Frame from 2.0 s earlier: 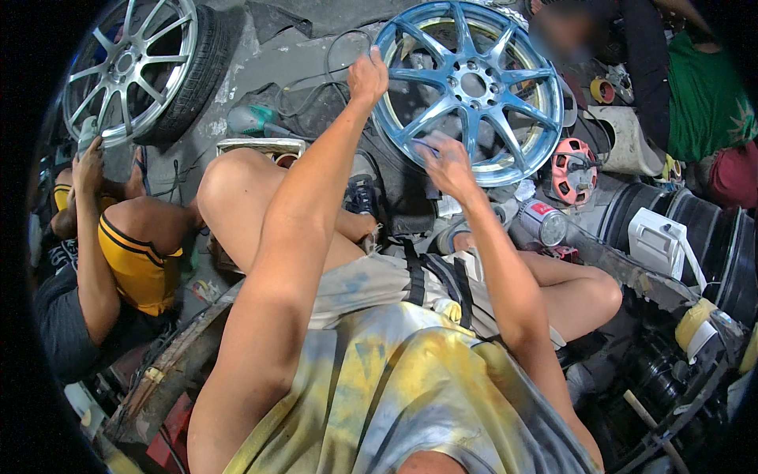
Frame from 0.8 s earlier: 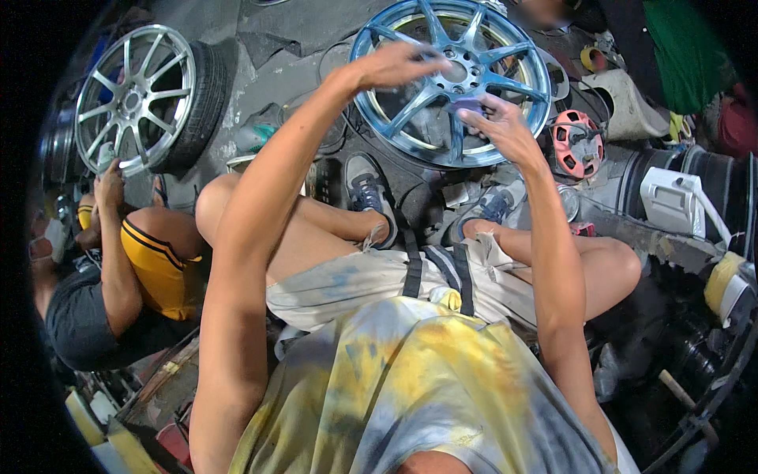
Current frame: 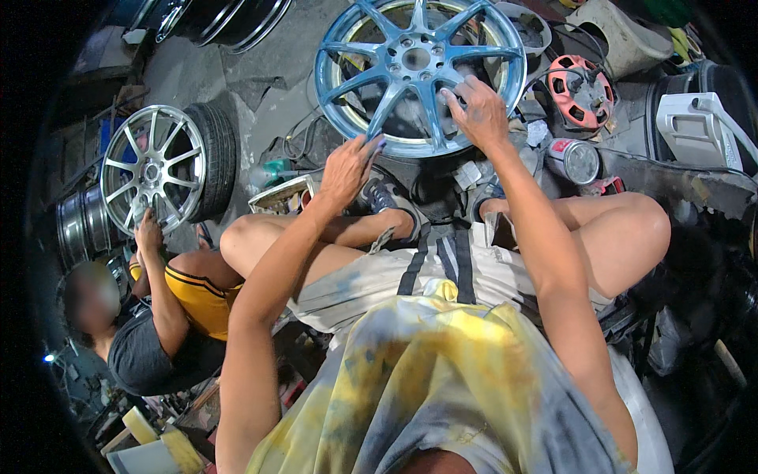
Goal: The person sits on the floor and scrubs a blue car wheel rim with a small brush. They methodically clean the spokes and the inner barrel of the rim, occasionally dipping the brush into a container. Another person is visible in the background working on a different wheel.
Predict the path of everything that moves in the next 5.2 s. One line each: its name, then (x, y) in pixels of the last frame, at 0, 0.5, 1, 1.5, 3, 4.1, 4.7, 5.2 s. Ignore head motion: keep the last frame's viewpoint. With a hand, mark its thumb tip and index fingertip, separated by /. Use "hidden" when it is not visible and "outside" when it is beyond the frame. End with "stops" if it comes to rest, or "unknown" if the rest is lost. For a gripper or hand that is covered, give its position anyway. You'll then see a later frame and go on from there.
purple sandpaper piece: (375, 145) (367, 149) hidden hidden (373, 144) (404, 151) (424, 145) (425, 145)
left hand: (373, 155)/(379, 137) (362, 160)/(373, 144) (375, 144)/(373, 144) (373, 145)/(374, 144) (362, 153)/(366, 148) (402, 165)/(414, 148) (423, 154)/(429, 140) (429, 154)/(426, 141)

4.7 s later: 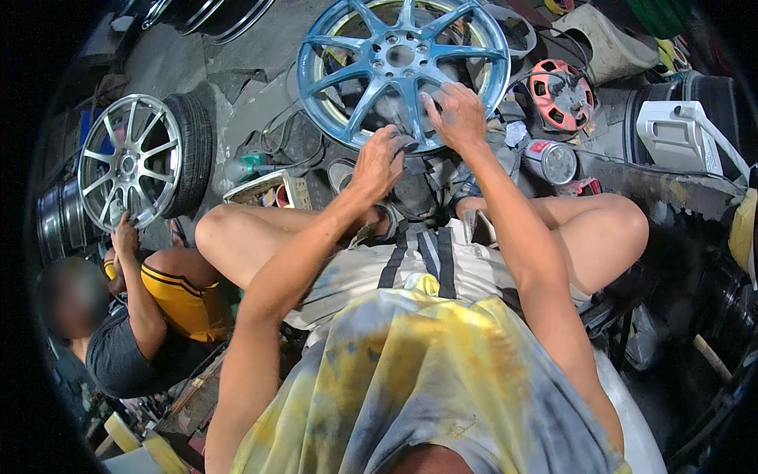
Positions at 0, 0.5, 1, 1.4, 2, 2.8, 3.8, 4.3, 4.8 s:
purple sandpaper piece: (402, 142) (403, 142) (361, 62) (420, 40) (423, 119) (429, 137) (438, 148) (442, 140) (483, 124)
left hand: (400, 152)/(407, 138) (406, 152)/(403, 138) (364, 76)/(358, 65) (404, 47)/(396, 7) (433, 341)/(429, 331) (402, 317)/(394, 307) (450, 304)/(452, 283) (403, 263)/(414, 238) (409, 268)/(418, 246)
right hand: (424, 98)/(434, 101) (424, 98)/(434, 100) (416, 60)/(409, 66) (421, 53)/(406, 44) (440, 129)/(433, 127) (438, 142)/(433, 136) (432, 145)/(436, 147) (446, 149)/(441, 142) (484, 131)/(478, 126)

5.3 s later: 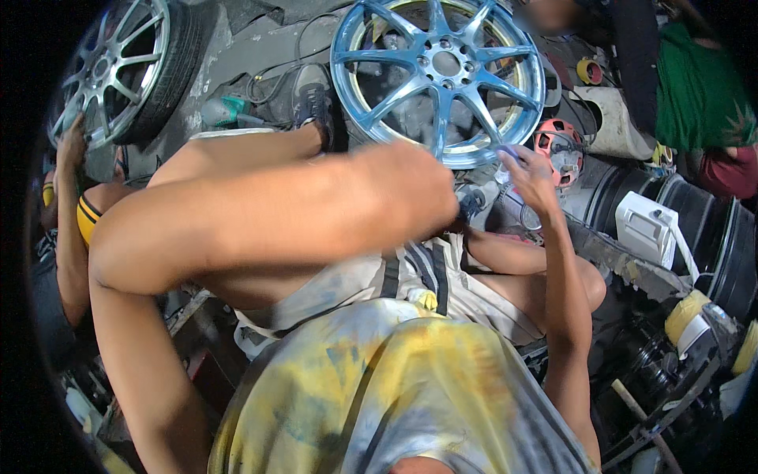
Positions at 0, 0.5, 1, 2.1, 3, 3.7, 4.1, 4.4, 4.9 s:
purple sandpaper piece: (507, 154) (505, 149) (498, 146) (490, 127) (500, 152) (493, 129) (501, 147) (507, 170) (555, 100)
left hand: (415, 212)/(406, 197) (401, 61)/(380, 48) (399, 66)/(373, 49) (397, 63)/(368, 51) (398, 67)/(366, 56) (404, 65)/(374, 54) (398, 51)/(369, 55) (400, 56)/(370, 51) (426, 116)/(410, 111)
right hand: (502, 160)/(501, 159) (504, 156)/(505, 140) (501, 154)/(496, 131) (496, 143)/(491, 130) (501, 154)/(499, 135) (497, 139)/(486, 117) (505, 157)/(500, 138) (506, 171)/(502, 163) (549, 102)/(540, 95)

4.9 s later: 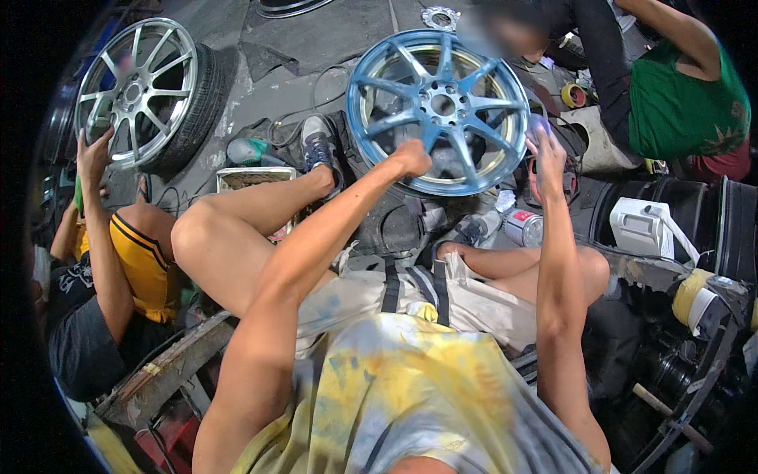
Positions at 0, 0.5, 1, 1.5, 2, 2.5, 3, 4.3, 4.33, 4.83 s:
purple sandpaper piece: (538, 126) (431, 160) (426, 178) (410, 189) (395, 163) (408, 141) (412, 144) (378, 157) (385, 151) (398, 135)
left hand: (426, 155)/(413, 152) (433, 260)/(429, 243) (522, 435)/(504, 419) (518, 426)/(495, 416) (535, 382)/(499, 375) (523, 375)/(487, 374) (529, 382)/(499, 379) (550, 380)/(526, 371) (550, 382)/(527, 371) (513, 307)/(483, 347)
right hand: (532, 129)/(525, 124) (448, 176)/(442, 158) (437, 186)/(429, 171) (418, 195)/(406, 184) (397, 175)/(397, 173) (406, 149)/(400, 137) (417, 159)/(409, 144) (397, 167)/(383, 151) (400, 161)/(388, 147) (397, 147)/(393, 142)

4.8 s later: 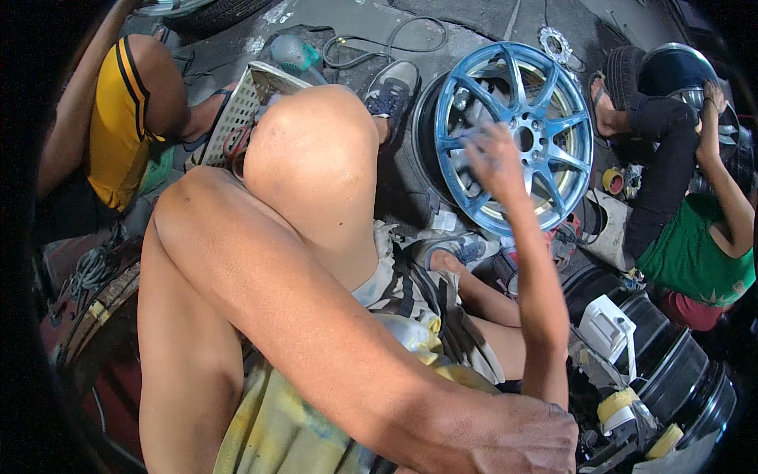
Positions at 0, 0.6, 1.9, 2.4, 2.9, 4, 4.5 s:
purple sandpaper piece: (473, 137) (491, 139) (482, 94) (458, 78) (498, 94) (503, 88) (460, 97)
left hand: (589, 433)/(567, 452) (583, 422)/(567, 448) (545, 420)/(535, 411) (561, 400)/(540, 400) (554, 408)/(509, 435) (572, 412)/(520, 406) (546, 421)/(497, 404)
right hand: (464, 149)/(463, 140) (482, 149)/(481, 137) (469, 91)/(480, 88) (456, 82)/(465, 74) (477, 89)/(486, 86) (480, 80)/(492, 81) (455, 87)/(466, 89)

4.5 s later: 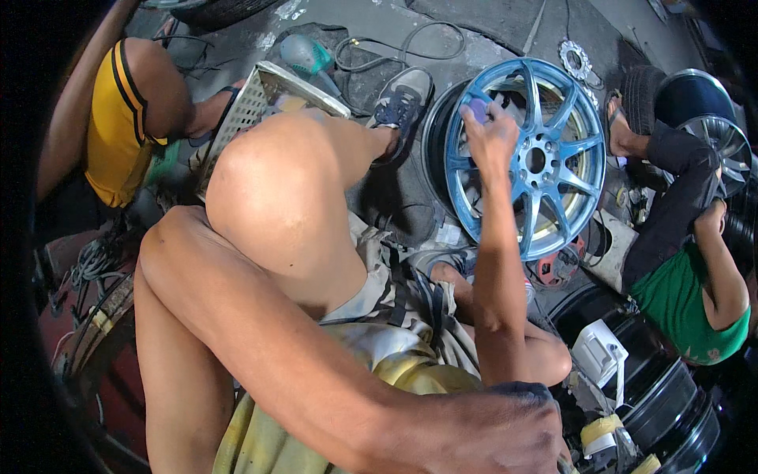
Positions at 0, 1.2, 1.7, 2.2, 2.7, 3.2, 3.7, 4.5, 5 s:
purple sandpaper piece: (477, 111) (479, 81) (524, 58) (463, 81) (560, 71) (564, 261) (532, 257) (502, 235) (512, 231)
left hand: (522, 453)/(479, 435) (500, 428)/(508, 414) (517, 429)/(487, 413) (510, 438)/(480, 410) (513, 422)/(512, 399) (484, 431)/(483, 414) (465, 419)/(462, 406) (469, 432)/(462, 420) (462, 428)/(458, 415)
right hand: (473, 101)/(485, 103) (474, 101)/(476, 82) (520, 79)/(515, 62) (485, 97)/(471, 78) (558, 88)/(556, 75) (572, 260)/(564, 257) (530, 265)/(530, 255) (501, 230)/(505, 227) (512, 229)/(514, 233)

